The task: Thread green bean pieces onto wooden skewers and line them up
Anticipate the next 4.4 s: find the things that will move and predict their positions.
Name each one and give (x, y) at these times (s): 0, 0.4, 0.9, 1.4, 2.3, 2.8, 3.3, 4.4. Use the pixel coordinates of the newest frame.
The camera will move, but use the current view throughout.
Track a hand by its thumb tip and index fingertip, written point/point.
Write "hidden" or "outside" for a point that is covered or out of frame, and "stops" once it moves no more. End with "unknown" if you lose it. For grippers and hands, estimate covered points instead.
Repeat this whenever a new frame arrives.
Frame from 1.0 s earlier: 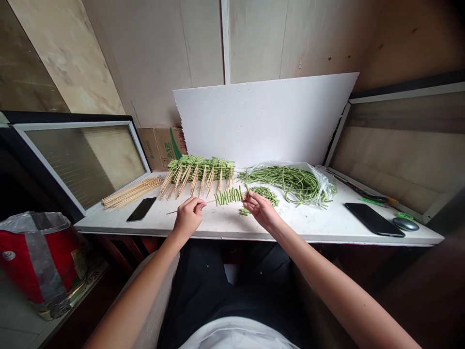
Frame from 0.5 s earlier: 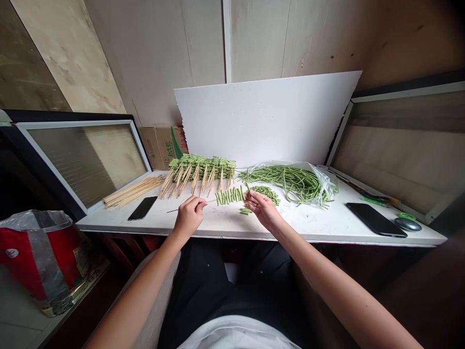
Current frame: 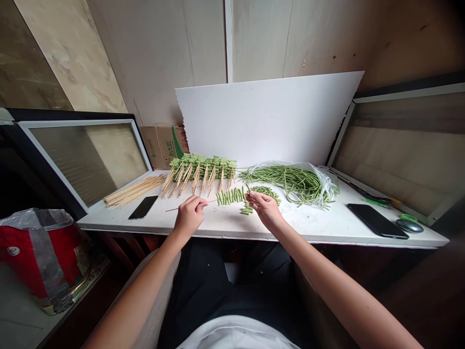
wooden skewer full of green bean pieces: (217, 200) (217, 200) (216, 200) (215, 201) (215, 199) (219, 197) (219, 199) (183, 166)
left hand: (201, 203)/(206, 207) (201, 202)/(206, 206) (199, 202)/(205, 206) (197, 202)/(204, 207) (198, 200)/(203, 205) (201, 200)/(206, 201) (200, 202)/(204, 204) (174, 183)/(174, 182)
right hand: (252, 193)/(249, 194) (252, 192)/(250, 192) (250, 195)/(249, 196) (247, 197)/(246, 198) (244, 200)/(245, 197) (247, 196)/(248, 194) stops

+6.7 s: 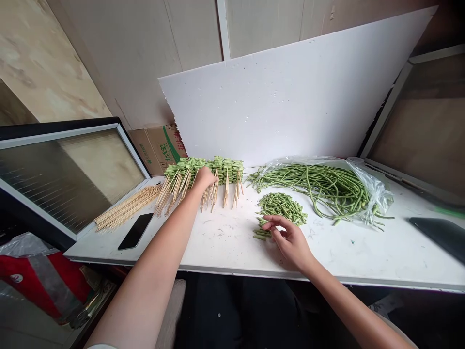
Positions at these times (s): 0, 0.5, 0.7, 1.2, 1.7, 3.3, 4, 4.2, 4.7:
thin wooden skewer: hidden hidden hidden hidden hidden (193, 209) (247, 252) (261, 249) (241, 262)
short green bean piece: hidden hidden hidden hidden hidden (246, 210) (259, 209) (255, 212) (244, 230)
left hand: (219, 181)/(214, 180) (219, 181)/(212, 181) (207, 178)/(202, 184) (121, 220)/(120, 218) (112, 231)/(112, 231) (184, 217)/(184, 219) (237, 269)/(233, 265) (241, 268)/(249, 264) (248, 267)/(249, 263)
right hand: (272, 229)/(264, 219) (273, 229)/(265, 219) (271, 228)/(264, 221) (260, 236)/(260, 232) (266, 234)/(262, 229) (248, 220)/(250, 219) (263, 218)/(260, 212) (255, 225)/(253, 217) (246, 243)/(245, 233)

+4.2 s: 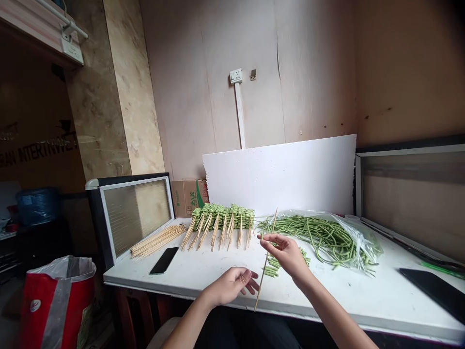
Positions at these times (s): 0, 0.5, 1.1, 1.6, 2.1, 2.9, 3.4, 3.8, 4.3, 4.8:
thin wooden skewer: (266, 260) (254, 266) (243, 245) (243, 245) (241, 247) stops
short green bean piece: (262, 236) (255, 242) (281, 226) (278, 228) (279, 230) (275, 238) (274, 240) (272, 239) (272, 237) (266, 240)
left hand: (254, 271)/(259, 281) (258, 270)/(259, 278) (230, 254)/(229, 252) (229, 253)/(229, 253) (228, 255)/(228, 255) (221, 256)/(224, 256) (222, 256)/(225, 262) (223, 259)/(226, 269) (220, 253)/(222, 257) (223, 257)/(227, 264)
right hand: (261, 241)/(261, 241) (257, 247)/(256, 247) (284, 228)/(281, 225) (282, 229)/(278, 228) (282, 231)/(277, 231) (278, 237)/(274, 239) (276, 241)/(273, 241) (274, 242)/(270, 242) (274, 242)/(270, 239) (267, 246)/(265, 246)

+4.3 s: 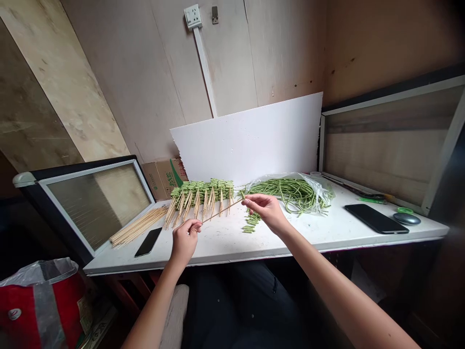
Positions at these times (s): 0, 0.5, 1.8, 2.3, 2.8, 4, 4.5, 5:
short green bean piece: (244, 199) (238, 202) (233, 207) (232, 208) stops
left hand: (199, 222)/(202, 226) (202, 226)/(208, 231) (215, 226)/(216, 232) (216, 226)/(218, 234) (213, 225)/(214, 231) (208, 225)/(210, 225) stops
right hand: (246, 202)/(243, 200) (240, 207)/(239, 207) (236, 210)/(234, 211) (234, 215)/(233, 215) (244, 219)/(244, 219) (257, 195)/(255, 196) stops

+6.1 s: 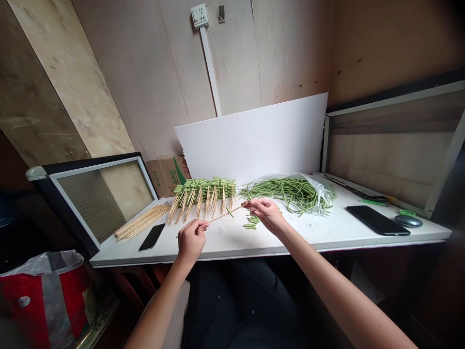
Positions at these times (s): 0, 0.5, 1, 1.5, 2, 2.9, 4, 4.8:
short green bean piece: (249, 203) (235, 211) (235, 213) (229, 209) (230, 210) (231, 211) (228, 208) (232, 211)
right hand: (252, 201)/(249, 203) (237, 212)/(235, 212) (236, 216)/(236, 216) (245, 223)/(246, 223) (251, 223)/(253, 227) (252, 224)/(253, 225) (239, 211)/(238, 217) (236, 213)/(237, 214)

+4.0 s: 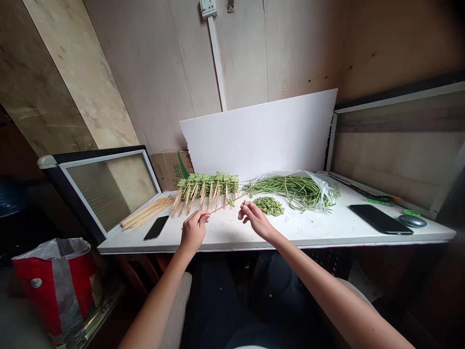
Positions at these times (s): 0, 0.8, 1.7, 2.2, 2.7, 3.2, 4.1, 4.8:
left hand: (206, 215)/(209, 215) (210, 217)/(214, 219) (214, 220)/(218, 226) (213, 223)/(216, 229) (215, 222)/(216, 231) (215, 220)/(216, 229) stops

